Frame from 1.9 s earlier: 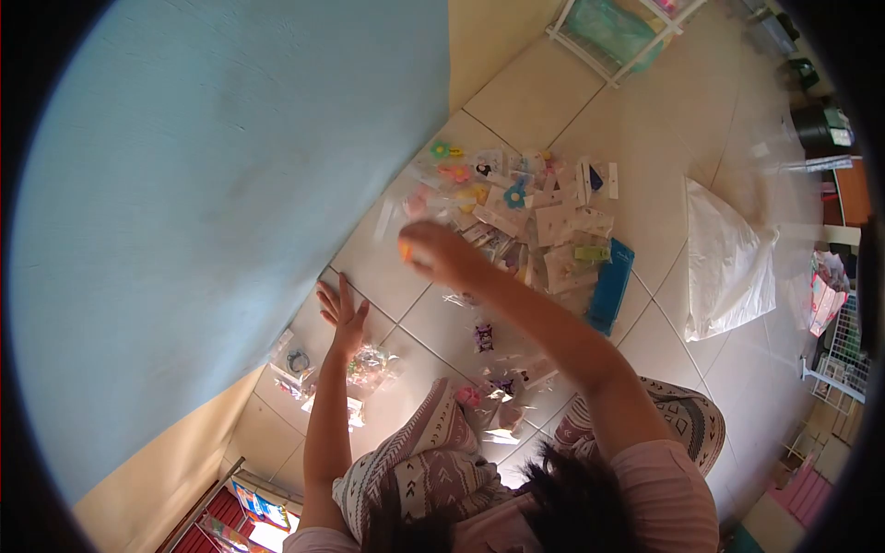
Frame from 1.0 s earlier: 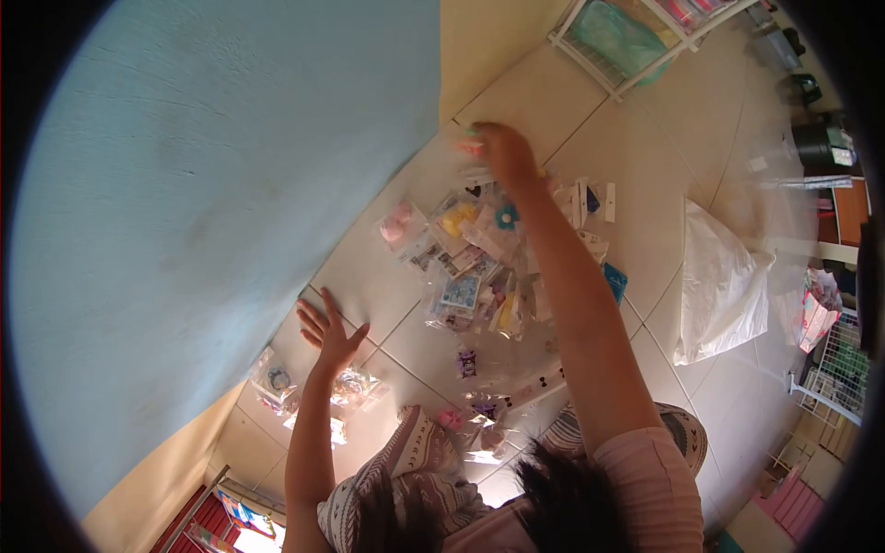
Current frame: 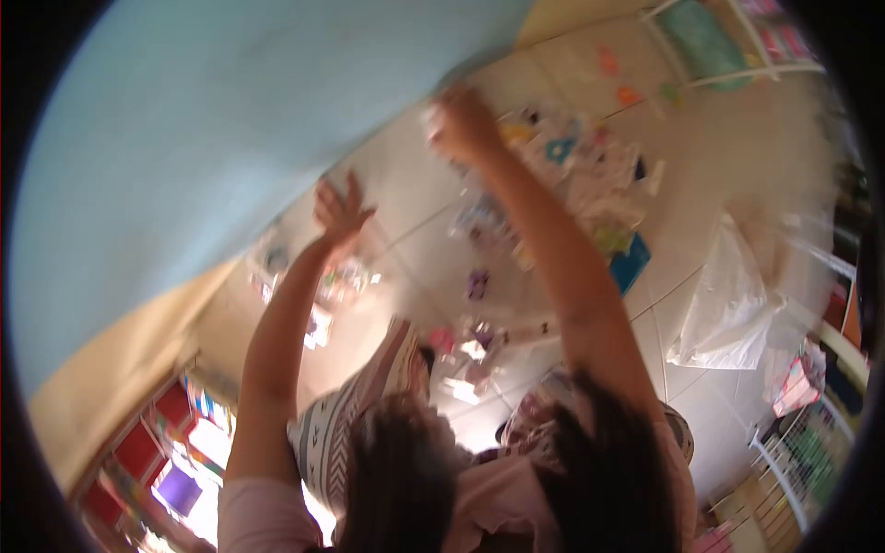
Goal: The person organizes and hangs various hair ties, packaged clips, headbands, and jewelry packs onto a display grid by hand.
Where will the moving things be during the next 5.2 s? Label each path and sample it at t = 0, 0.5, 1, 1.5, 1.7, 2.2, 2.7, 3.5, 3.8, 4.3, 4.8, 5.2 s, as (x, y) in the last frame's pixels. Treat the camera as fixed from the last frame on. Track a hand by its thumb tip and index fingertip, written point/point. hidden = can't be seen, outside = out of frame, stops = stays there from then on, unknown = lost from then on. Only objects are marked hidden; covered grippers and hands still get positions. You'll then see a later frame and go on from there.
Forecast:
pale pink pompom pack: (437, 122) (487, 149) (525, 184) (456, 411) (469, 410) (497, 408) (504, 425) (579, 440) (610, 433) (616, 435) hidden hidden
purple cartoon clip pack: (477, 285) (477, 285) (477, 285) (477, 285) (474, 297) (506, 329) (536, 360) (575, 415) (617, 405) stops
hot pink hair accessory pack: (441, 339) (441, 339) (441, 339) (441, 339) (452, 351) (478, 379) (499, 402) (624, 409) (662, 371) stops
small dark purple clip pack: (483, 336) (483, 336) (483, 336) (483, 336) (483, 336) (521, 407) (529, 408) (617, 407) (646, 405) stops
long white earring strip: (527, 332) (527, 332) (527, 332) (527, 332) (527, 332) (527, 332) (527, 332) (597, 375) (589, 365) stops
yellow hair accessory pack: (514, 133) (514, 133) (514, 133) (514, 133) (514, 133) (514, 133) (514, 133) (514, 133) (514, 133) (514, 133) (514, 133) (593, 212)
left hand: (373, 209)/(347, 175) (352, 254)/(359, 226) (452, 373)/(483, 347) (472, 343)/(499, 313) (468, 348)/(498, 329) (499, 409)/(525, 391) (516, 352)/(557, 343) (572, 408)/(594, 419) (593, 401)/(621, 405) (525, 224)/(547, 214) (463, 184)/(462, 145) (462, 191)/(437, 141)
right hand: (438, 128)/(437, 110) (489, 168)/(503, 134) (514, 196)/(548, 161) (455, 423)/(450, 398) (447, 402)/(453, 373) (475, 433)/(495, 413) (486, 436)/(506, 412) (591, 414)/(625, 419) (648, 415)/(669, 419) (611, 345)/(622, 333) (529, 236)/(552, 206) (522, 185)/(528, 158)

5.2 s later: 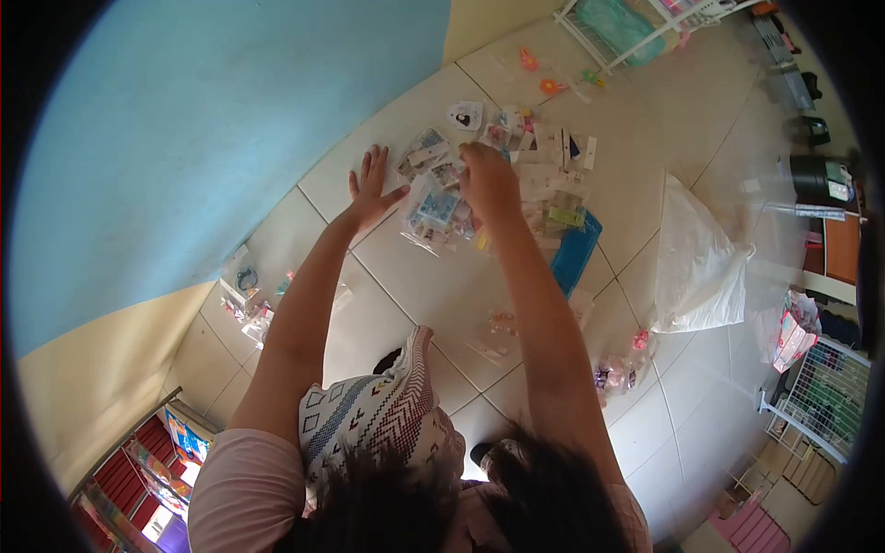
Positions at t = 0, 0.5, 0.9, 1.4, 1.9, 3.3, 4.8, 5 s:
yellow hair accessory pack: (536, 214) (635, 279) (644, 333) (637, 356) stops
white pack with black character: (465, 116) (465, 116) (471, 116) (479, 116) (454, 127) (613, 287) stops
lime green clip pack: (566, 216) (566, 216) (566, 216) (566, 216) (566, 216) (553, 211) (655, 202) (655, 202)
left hand: (409, 190)/(383, 151) (405, 173)/(372, 144) (484, 153)/(502, 121) (488, 127)/(497, 103) (463, 114)/(459, 96) (434, 241)/(436, 217) (431, 261)/(439, 232) (431, 261)/(439, 232)
right hand: (461, 173)/(462, 148) (647, 288)/(648, 277) (660, 350)/(661, 341) (628, 378)/(645, 362) (623, 355)/(640, 345) (563, 219)/(573, 193) (531, 230)/(544, 210) (547, 220)/(559, 209)

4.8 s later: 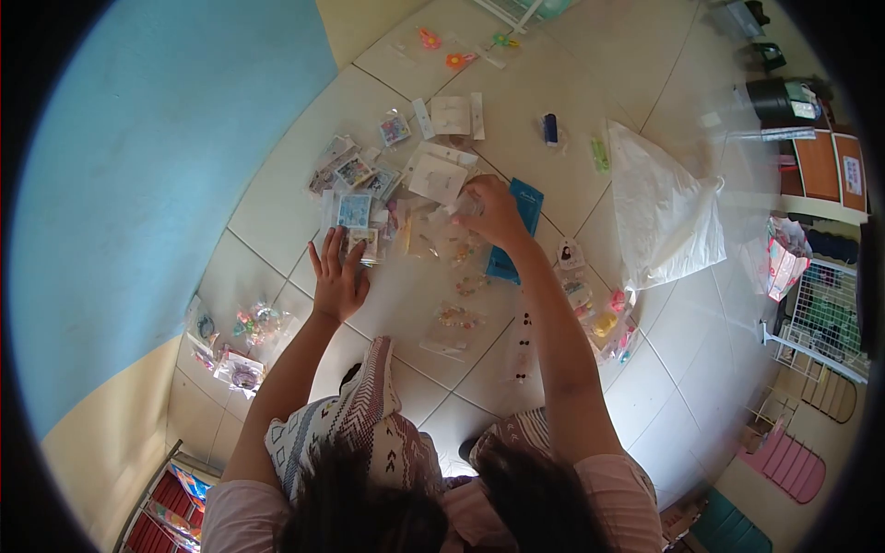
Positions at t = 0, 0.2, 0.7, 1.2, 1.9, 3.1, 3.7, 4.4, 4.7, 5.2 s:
pale yellow clip pack: (411, 232) (411, 232) (421, 227) (433, 221) (502, 222) (637, 348) hidden hidden hidden hidden
clear packet with white card: (437, 177) (437, 177) (437, 177) (437, 177) (477, 188) (586, 299) (634, 346) stops
pastel hair tie packs: hidden hidden hidden (395, 223) (395, 223) (395, 223) (395, 223) (395, 223) (389, 218) (417, 254)
blue picture card packet: (354, 210) (354, 210) (354, 210) (354, 210) (354, 210) (354, 210) hidden hidden hidden (295, 215)
left hand: (362, 272)/(361, 242) (362, 272)/(361, 242) (361, 273)/(362, 244) (388, 212)/(380, 178) (459, 185)/(463, 175) (560, 287)/(561, 281) (377, 211)/(379, 183) (387, 266)/(387, 215) (347, 242)/(354, 200) (300, 240)/(302, 203)
right hand: (459, 216)/(468, 192) (472, 202)/(483, 186) (439, 238)/(457, 194) (434, 241)/(442, 210) (516, 218)/(508, 213) (584, 300)/(590, 305) (534, 313)/(560, 303) (456, 290)/(468, 265) (382, 238)/(406, 209) (430, 259)/(431, 259)

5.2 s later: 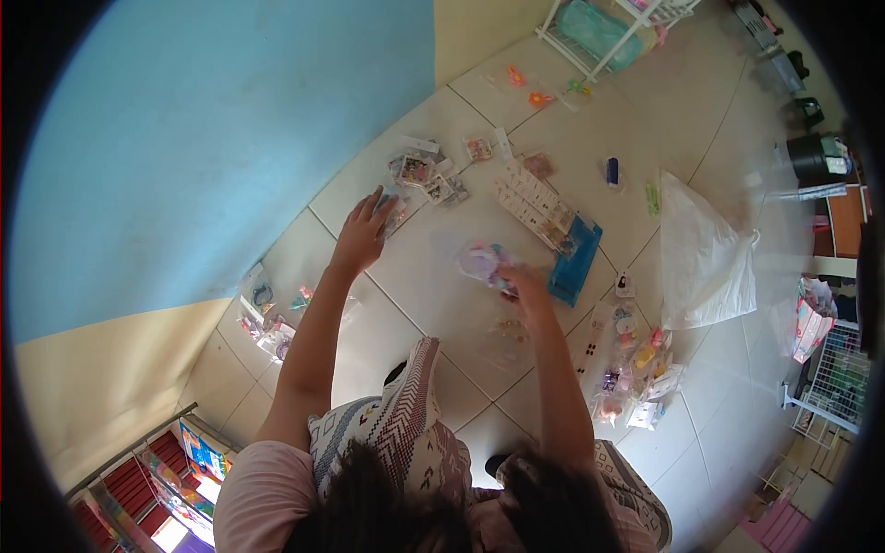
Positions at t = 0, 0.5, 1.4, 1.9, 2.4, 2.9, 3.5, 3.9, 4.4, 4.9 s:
pastel hair tie packs: (487, 264) (494, 268) (501, 287) (490, 289) (487, 288) (487, 289) (488, 287) (490, 284) (506, 297) (511, 295)
blue picture card packet: (387, 205) (360, 206) (361, 227) (361, 227) (361, 227) (361, 227) (361, 227) (393, 191) (384, 188) (377, 187)
colorful bead hair tie pack: hidden (391, 221) (382, 274) (370, 294) stops
left hand: (382, 230)/(394, 196) (365, 218)/(365, 196) (393, 287)/(380, 285) (423, 185)/(433, 152) (402, 165)/(405, 135) (387, 179)/(392, 173) (346, 316)/(348, 302) (396, 215)/(385, 177) (453, 169)/(469, 146) (528, 159)/(530, 153)
right hand: (501, 267)/(500, 269) (512, 270)/(509, 268) (516, 288)/(513, 283) (503, 296)/(503, 295) (499, 298)/(502, 297) (496, 298)/(501, 299) (502, 293)/(502, 293) (507, 293)/(505, 295) (520, 304)/(517, 304) (520, 301)/(516, 305)

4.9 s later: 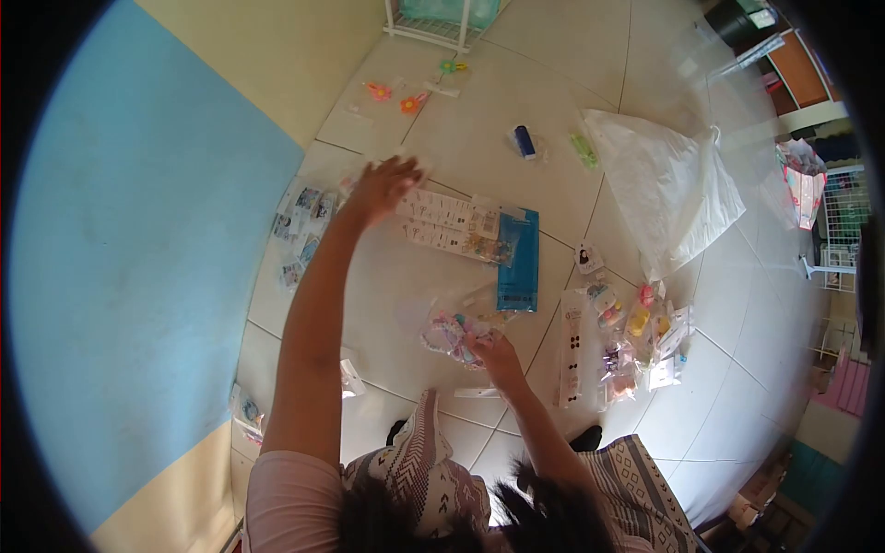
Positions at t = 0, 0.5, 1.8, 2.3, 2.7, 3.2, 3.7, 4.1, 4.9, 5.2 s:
pastel hair tie packs: (455, 336) (488, 283) (573, 305) (596, 296) (615, 276) stops
colorful bead hair tie pack: (333, 378) (333, 378) (333, 378) (333, 378) (333, 378) (333, 378) (333, 378) (333, 378) (342, 354) (339, 383)
pink comb pack: (447, 239) (447, 239) (442, 221) stops
gray hair tie pack: hidden hidden hidden (446, 248) (306, 366) (250, 411) stops
multicolored small clips bag: (298, 397) (298, 397) (298, 397) (298, 397) (298, 397) (298, 397) (298, 397) (298, 397) (294, 365) (292, 360)
clear gold jewelry packet: hidden hidden (519, 225) (519, 225) (519, 225) (519, 225) (498, 204) (466, 283) (442, 355) (442, 355)
left hand: (415, 183)/(421, 170) (363, 235)/(371, 200) (493, 254)/(481, 243) (427, 240)/(421, 236) (289, 364)/(276, 341) (267, 432)/(244, 419) (283, 419)/(264, 397) (293, 438)/(265, 425) (332, 382)/(306, 351) (315, 372)/(291, 354)
right hand: (469, 337)/(470, 337) (511, 311)/(510, 303) (581, 336)/(579, 332) (608, 323)/(606, 319) (613, 301)/(613, 300) (451, 335)/(462, 308) (509, 218)/(511, 192) (494, 282)/(482, 260) (350, 360)/(350, 331) (354, 386)/(348, 358)

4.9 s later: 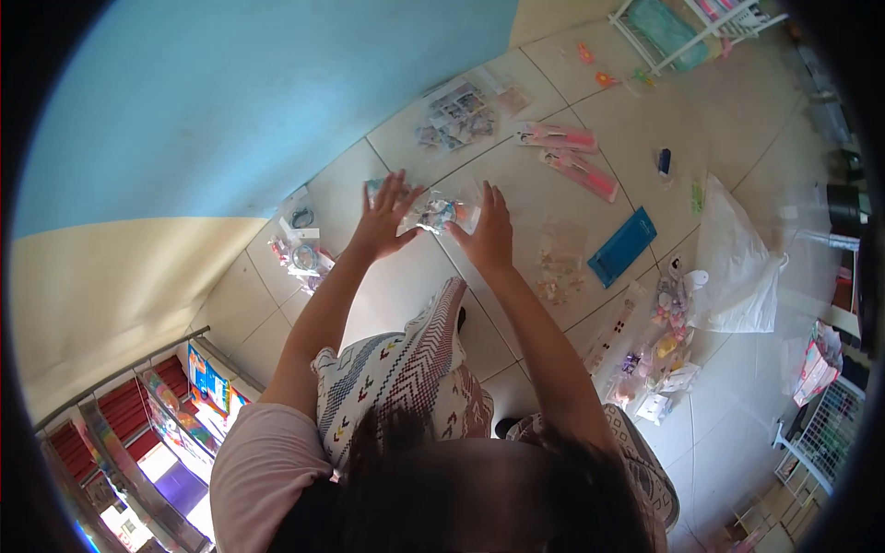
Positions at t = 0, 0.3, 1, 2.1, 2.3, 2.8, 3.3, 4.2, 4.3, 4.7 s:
colorful bead hair tie pack: (444, 213) (416, 238) stops
orange and yellow hair tie pack: hidden hidden hidden (379, 306) (382, 310) (396, 267) (402, 259) (406, 275) (408, 275) (420, 276)
left hand: (422, 229)/(421, 187) (408, 213)/(399, 184) (288, 259)/(263, 260) (297, 280)/(296, 270) (304, 289)/(302, 276) (367, 275)/(375, 266) (324, 256)/(292, 251) (316, 254)/(301, 258) (309, 255)/(303, 265) (305, 207)/(267, 227)
right hand: (461, 217)/(480, 193) (444, 243)/(455, 216) (452, 269)/(463, 240) (387, 309)/(383, 275) (390, 310)/(383, 278) (392, 282)/(404, 266) (401, 275)/(407, 254) (404, 286)/(416, 256) (408, 290)/(408, 264) (417, 297)/(431, 265)

